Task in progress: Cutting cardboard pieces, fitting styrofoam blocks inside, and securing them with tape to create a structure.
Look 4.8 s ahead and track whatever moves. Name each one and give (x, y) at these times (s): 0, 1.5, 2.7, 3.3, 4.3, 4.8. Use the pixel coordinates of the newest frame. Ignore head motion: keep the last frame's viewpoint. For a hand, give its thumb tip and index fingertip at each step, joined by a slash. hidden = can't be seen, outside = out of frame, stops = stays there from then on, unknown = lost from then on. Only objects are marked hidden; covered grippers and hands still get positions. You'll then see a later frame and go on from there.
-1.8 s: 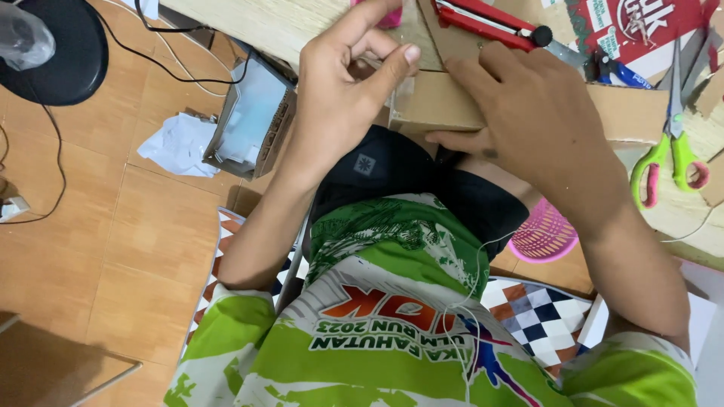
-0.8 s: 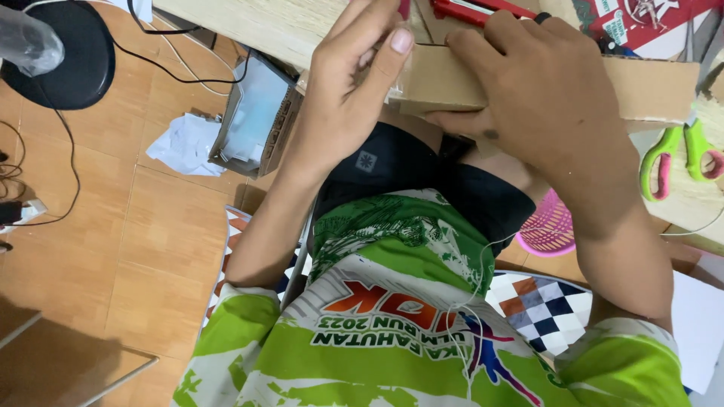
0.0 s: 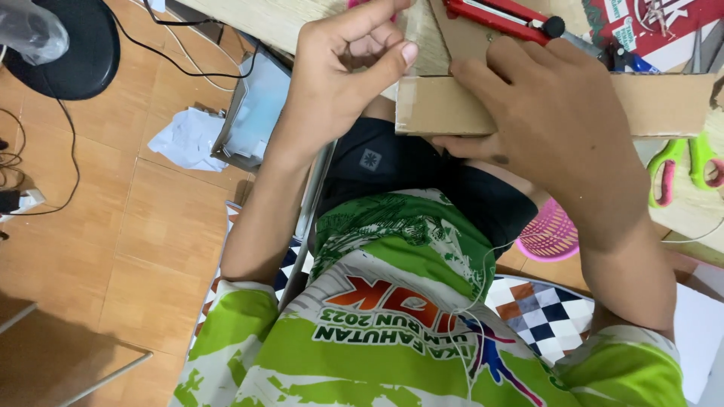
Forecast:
long cardboard box with styrofoam end: (554, 106) (524, 73) (513, 98) (516, 102) (523, 103) (520, 109)
left hand: (412, 47)/(421, 7) (395, 41)/(398, 50) (415, 41)/(416, 57) (421, 47)/(416, 62) (425, 52)/(423, 56) (402, 22)/(385, 47)
right hand: (428, 148)/(470, 76) (443, 94)/(436, 97) (411, 152)/(448, 82) (410, 149)/(434, 43) (405, 134)/(412, 94) (401, 142)/(406, 101)

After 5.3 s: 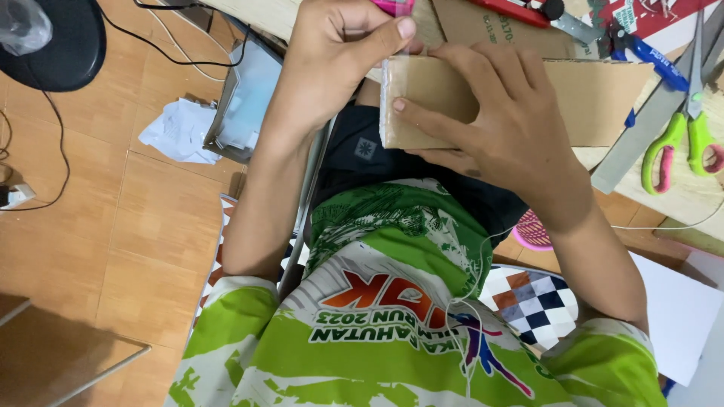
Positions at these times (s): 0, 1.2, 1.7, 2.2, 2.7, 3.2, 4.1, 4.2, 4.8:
long cardboard box with styrofoam end: (511, 104) (531, 83) (532, 121) (556, 176) (517, 186) (557, 181) (583, 80) (575, 82) (538, 79)
strip of clear tape: (397, 70) (394, 50) (395, 68) (419, 127) (416, 139) (424, 132) (444, 88) (444, 93) (405, 86)
left hand: (412, 21)/(414, 47) (370, 38)/(363, 17) (387, 23)/outside (411, 77)/(413, 56) (425, 75)/(403, 90) (429, 90)/(395, 107) (427, 161)/(420, 52) (426, 147)/(423, 56) (382, 92)/(384, 51)
right hand: (393, 140)/(398, 99) (426, 103)/(443, 108) (404, 186)/(430, 100) (423, 213)/(451, 175) (422, 247)/(430, 172) (431, 231)/(452, 176) (461, 111)/(486, 106) (468, 101)/(479, 113) (443, 120)/(455, 78)

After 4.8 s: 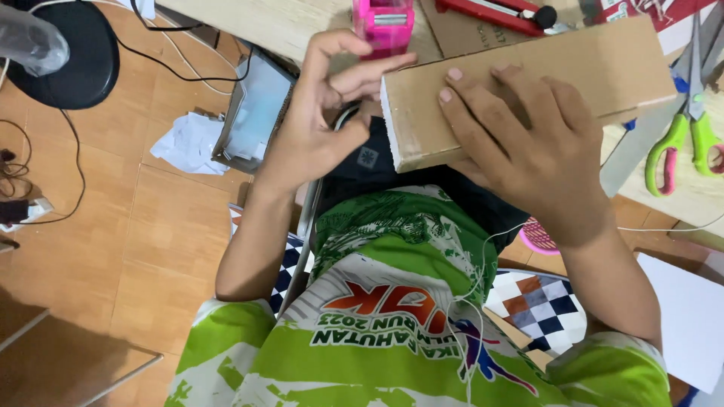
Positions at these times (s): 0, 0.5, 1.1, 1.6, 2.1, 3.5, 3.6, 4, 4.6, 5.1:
long cardboard box with styrofoam end: (526, 93) (515, 117) (529, 119) (548, 110) (555, 115) (536, 97) (527, 110) (532, 112) (540, 122) (556, 112)
strip of clear tape: (398, 102) (399, 101) (408, 103) (414, 109) (418, 109) (424, 110) (417, 109) (404, 88) (393, 94) (401, 98)
left hand: (377, 108)/(376, 70) (403, 61)/(417, 67) (417, 63)/(427, 63) (419, 69)/(430, 75) (423, 67)/(433, 69) (426, 75)/(435, 76) (423, 77)/(431, 77) (409, 45)/(401, 93) (406, 34)/(418, 83) (413, 35)/(401, 93)
right hand: (437, 133)/(446, 93) (429, 146)/(435, 101) (459, 127)/(443, 114) (460, 129)/(451, 116) (465, 131)/(456, 118) (412, 169)/(458, 71) (427, 167)/(464, 64) (410, 145)/(461, 72) (429, 175)/(446, 115) (434, 167)/(453, 118)

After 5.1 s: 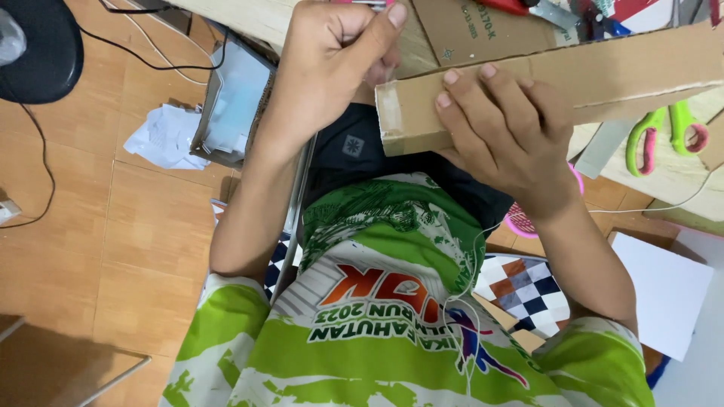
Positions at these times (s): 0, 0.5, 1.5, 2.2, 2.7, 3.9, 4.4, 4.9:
long cardboard box with styrofoam end: (549, 90) (551, 99) (514, 94) (515, 90) (565, 132) (629, 194) (674, 207) (668, 212)
strip of clear tape: (389, 79) (399, 68) (378, 79) (374, 84) (462, 110) (579, 169) (580, 142) (583, 148)
left hand: (400, 10)/(388, 75) (407, 10)/(388, 75) (373, 24)/(375, 69) (360, 44)/(357, 68) (465, 84)/(467, 91) (584, 238)/(566, 211) (578, 175)/(562, 172) (581, 179)/(562, 172)
right hand: (425, 152)/(443, 100) (430, 161)/(448, 92) (411, 139)/(434, 104) (421, 132)/(432, 109) (451, 170)/(476, 160) (513, 212)/(563, 158) (543, 184)/(589, 170) (561, 197)/(599, 181)

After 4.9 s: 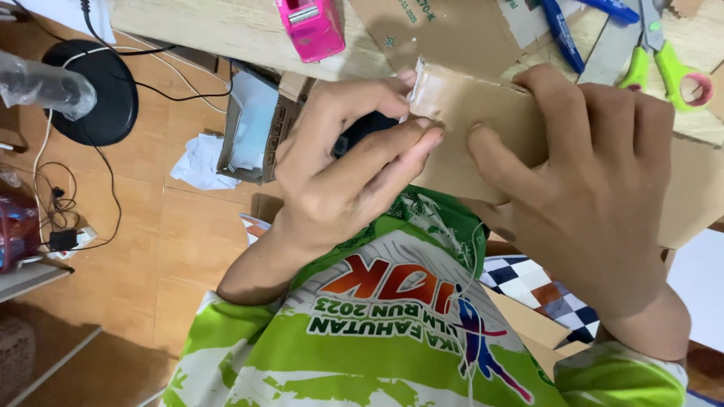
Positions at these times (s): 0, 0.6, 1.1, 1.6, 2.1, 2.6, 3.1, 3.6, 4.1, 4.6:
long cardboard box with styrofoam end: (543, 156) (509, 158) (499, 170) (487, 182) (458, 144) (495, 192) (476, 159) (466, 195) (473, 225) (542, 212)
strip of clear tape: (430, 99) (443, 104) (452, 144) hidden hidden hidden hidden hidden hidden hidden
left hand: (433, 130)/(421, 127) (438, 119)/(422, 82) (424, 192)/(456, 102) (435, 134)/(428, 113) (448, 127)/(452, 61) (494, 202)/(509, 121) (470, 170)/(472, 68) (449, 213)/(474, 138) (474, 254)/(486, 175) (441, 235)/(468, 155)
right hand: (452, 157)/(492, 137) (427, 176)/(485, 142) (436, 185)/(494, 151) (429, 211)/(466, 157) (425, 204)/(512, 111) (555, 217)/(534, 144) (493, 180)/(561, 95) (435, 236)/(495, 140) (453, 278)/(496, 180) (672, 268)/outside

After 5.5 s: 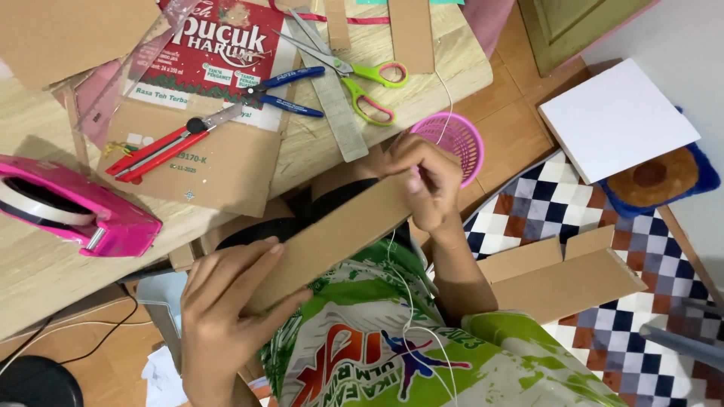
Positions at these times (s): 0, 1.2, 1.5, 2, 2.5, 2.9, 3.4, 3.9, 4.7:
long cardboard box with styrofoam end: (334, 240) (382, 135) (385, 138) (383, 125) (365, 119) (303, 156) (256, 234) (234, 205) (174, 187)
left hand: (310, 291)/(275, 247) (319, 240)/(274, 199) (308, 243)/(266, 209) (329, 300)/(287, 216) (315, 243)/(258, 188) (300, 244)/(245, 227) (255, 261)/(182, 205) (105, 254)/(112, 224) (25, 210)/(28, 248)
right hand: (405, 176)/(389, 173) (427, 156)/(372, 124) (458, 162)/(413, 111) (402, 134)/(390, 113) (359, 172)/(360, 142) (296, 183)/(375, 61) (265, 253)/(247, 151) (263, 253)/(216, 153) (188, 238)/(104, 235)

